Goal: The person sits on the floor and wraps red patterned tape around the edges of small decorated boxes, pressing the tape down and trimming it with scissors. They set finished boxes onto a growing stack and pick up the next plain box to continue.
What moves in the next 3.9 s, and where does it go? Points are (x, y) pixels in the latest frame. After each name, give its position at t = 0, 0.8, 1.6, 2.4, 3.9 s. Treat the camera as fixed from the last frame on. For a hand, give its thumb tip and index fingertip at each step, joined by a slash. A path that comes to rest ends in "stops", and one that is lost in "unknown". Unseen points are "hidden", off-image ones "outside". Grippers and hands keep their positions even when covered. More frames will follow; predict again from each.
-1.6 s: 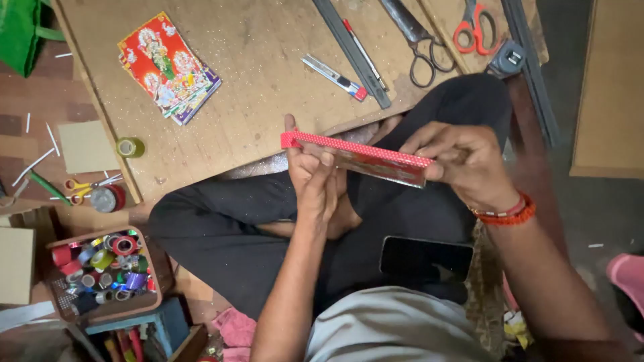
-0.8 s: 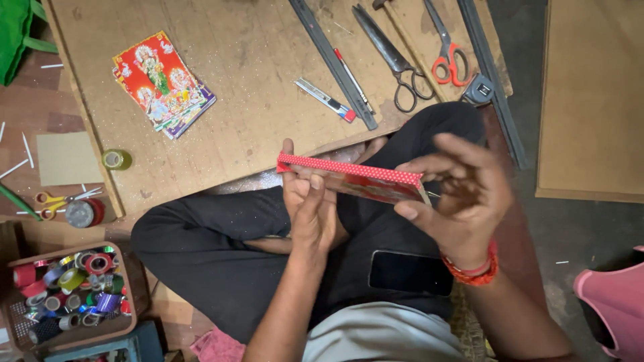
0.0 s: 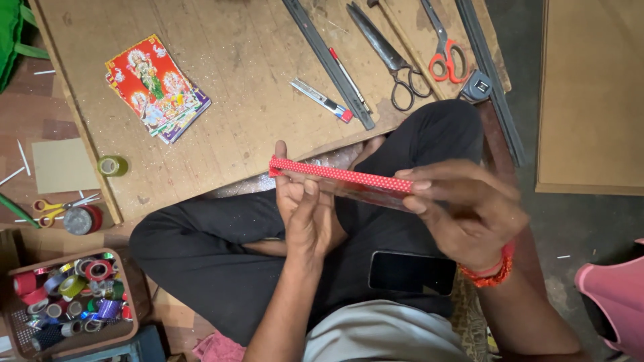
red deity picture frame: (347, 185) (345, 185) (369, 170) (357, 193) (301, 197)
red polka-dot tape roll: (277, 167) (269, 171) (251, 127) (247, 153) (214, 181)
left hand: (314, 184)/(282, 143) (310, 186)/(273, 144) (299, 129)/(240, 88) (308, 151)/(234, 115) (266, 172)/(194, 153)
right hand: (406, 197)/(422, 188) (411, 181)/(558, 193) (361, 176)/(373, 144) (350, 205)/(358, 178) (324, 191)/(314, 163)

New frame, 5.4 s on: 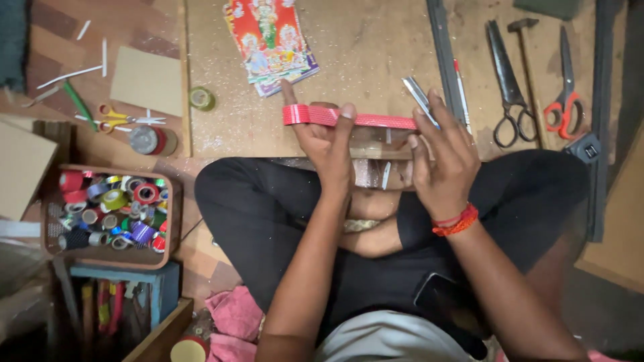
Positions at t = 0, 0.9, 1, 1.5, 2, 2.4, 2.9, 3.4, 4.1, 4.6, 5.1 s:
red deity picture frame: (380, 136) (366, 135) (365, 135) (392, 145) (411, 167) (428, 169) (441, 178) (430, 185) (408, 209) (427, 220) (390, 140)
red polka-dot tape roll: (296, 115) (317, 121) (316, 122) (317, 125) (405, 125) (333, 112) (342, 116) (343, 124) (339, 140) (363, 151) (305, 111)
left hand: (351, 109)/(283, 84) (366, 126)/(305, 88) (369, 130)/(304, 90) (376, 141)/(308, 90) (428, 183)/(407, 102) (355, 117)/(334, 84) (388, 129)/(344, 81) (388, 133)/(341, 87) (379, 154)/(339, 106) (400, 165)/(368, 117) (361, 123)/(291, 82)
right hand: (416, 137)/(418, 111) (360, 130)/(353, 115) (369, 132)/(355, 115) (416, 146)/(425, 134) (422, 178)/(423, 165) (446, 173)/(459, 160) (459, 178)/(471, 164) (451, 191)/(458, 173) (461, 219)/(444, 184) (403, 184)/(398, 167) (399, 124)/(410, 124)

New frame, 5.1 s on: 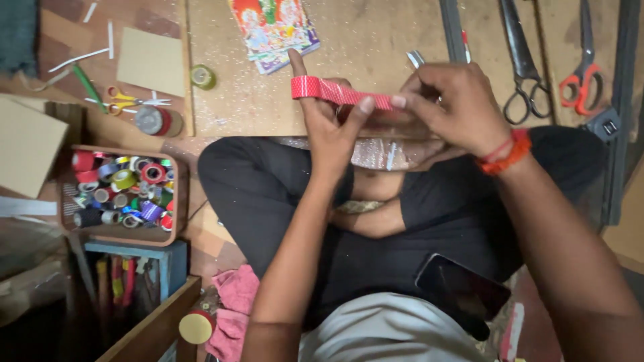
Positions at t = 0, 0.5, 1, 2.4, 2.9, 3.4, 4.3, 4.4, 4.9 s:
red deity picture frame: (392, 117) (375, 103) (370, 107) (372, 106) (395, 104) (382, 109) (387, 89) (390, 91) (400, 96)
red polka-dot tape roll: (305, 87) (299, 76) (297, 87) (301, 95) (315, 93) (308, 95) (319, 34) (321, 34) (332, 42)
left hand: (363, 99)/(291, 58) (335, 67)/(288, 45) (310, 80)/(290, 57) (354, 103)/(289, 63) (356, 109)/(301, 64) (363, 108)/(294, 64) (335, 36)/(322, 2) (345, 36)/outside (368, 48)/(335, 9)
right hand: (401, 100)/(414, 100) (375, 89)/(386, 86) (376, 93)/(387, 90) (414, 113)/(416, 69) (348, 101)/(340, 84) (415, 106)/(407, 94) (399, 110)/(405, 93) (402, 109)/(409, 93) (411, 111)/(414, 97)

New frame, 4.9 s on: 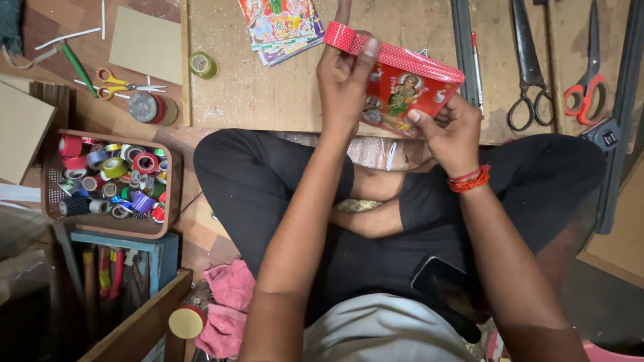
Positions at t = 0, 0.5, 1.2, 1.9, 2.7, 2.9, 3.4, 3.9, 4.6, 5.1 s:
red deity picture frame: (404, 96) (412, 115) (373, 161) (374, 164) (385, 92) (387, 92) (397, 98) (390, 126) (400, 119) (400, 116)
red polka-dot tape roll: (339, 36) (365, 49) (365, 91) (357, 94) (320, 60) (319, 61) (313, 73) (314, 80) (325, 67) (311, 64)
utility knife with red end: (412, 68) (412, 68) (412, 68) (412, 68) (412, 68) (412, 68) (412, 68) (420, 54) (329, 58) (362, 47)
left hand: (376, 45)/(343, 2) (398, 54)/(366, 10) (392, 110)/(377, 59) (380, 103)/(371, 58) (367, 63)/(315, 18) (367, 61)/(309, 15) (364, 74)/(299, 26) (365, 96)/(314, 39) (385, 98)/(327, 38) (386, 93)/(341, 57)
right hand: (414, 111)/(418, 98) (443, 109)/(444, 97) (419, 172)/(412, 138) (393, 163)/(396, 116) (404, 100)/(378, 75) (420, 105)/(389, 75) (460, 85)/(455, 69) (424, 60)/(426, 41) (382, 73)/(379, 68) (394, 61)/(386, 57)

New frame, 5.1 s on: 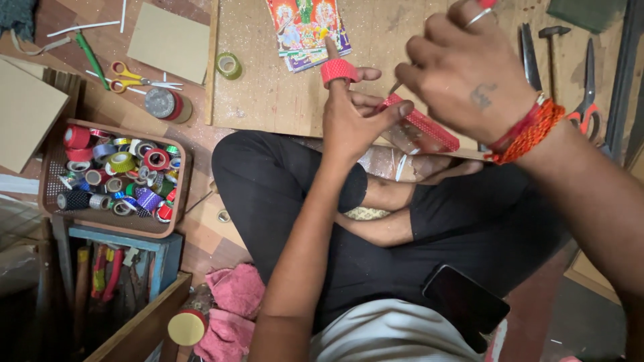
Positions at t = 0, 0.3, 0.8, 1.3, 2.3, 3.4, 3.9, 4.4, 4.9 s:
red deity picture frame: (418, 129) (420, 124) (422, 123) (422, 123) (425, 117) (399, 131) (405, 131) (407, 137) (407, 146)
red polka-dot tape roll: (337, 72) (342, 70) (344, 63) (345, 63) (340, 71) (326, 95) stops
utility knife with red end: (433, 52) (482, 64) (478, 71) (501, 72) (466, 108) stops
left hand: (407, 106)/(364, 69) (410, 100)/(368, 68) (412, 94)/(372, 67) (413, 95)/(372, 64) (405, 93)/(361, 64) (348, 112)/(356, 117) (378, 149)/(400, 129) (382, 146)/(401, 126) (389, 152)/(401, 135)
right hand: (425, 75)/(417, 70) (476, 85)/(449, 79) (465, 93)/(455, 87) (493, 95)/(476, 89) (496, 96)/(471, 77) (419, 139)/(458, 107) (423, 143)/(419, 130) (415, 141)/(420, 128) (422, 153)/(418, 136)

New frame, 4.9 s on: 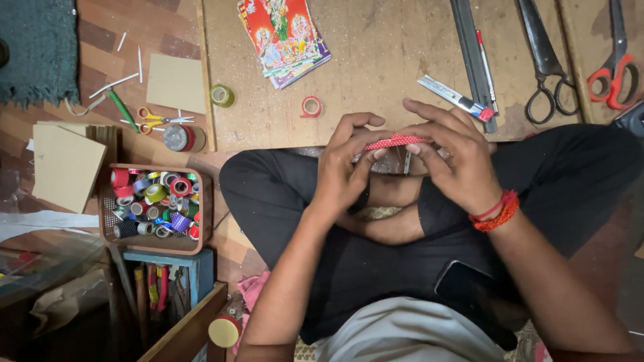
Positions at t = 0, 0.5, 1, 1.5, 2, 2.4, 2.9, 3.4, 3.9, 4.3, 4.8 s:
red deity picture frame: (397, 143) (402, 139) (396, 139) (408, 125) (437, 145) (431, 153) (420, 130) (421, 128) (426, 127) (432, 127) (433, 110)
left hand: (381, 151)/(389, 133) (376, 146)/(384, 130) (376, 140)/(356, 117) (376, 129)/(391, 116) (414, 148)/(431, 137) (440, 179)/(433, 143) (438, 167)/(438, 142) (425, 155)/(433, 149) (416, 158)/(424, 143) (418, 152)/(438, 121) (426, 108)/(428, 105)
right hand: (414, 147)/(406, 131) (409, 142)/(424, 127) (408, 140)/(430, 129) (435, 127)/(424, 114) (456, 143)/(461, 132) (456, 161)/(459, 150) (444, 152)/(451, 146) (441, 140)/(449, 111) (437, 145)/(454, 123) (437, 140)/(458, 109) (429, 114)/(458, 74)

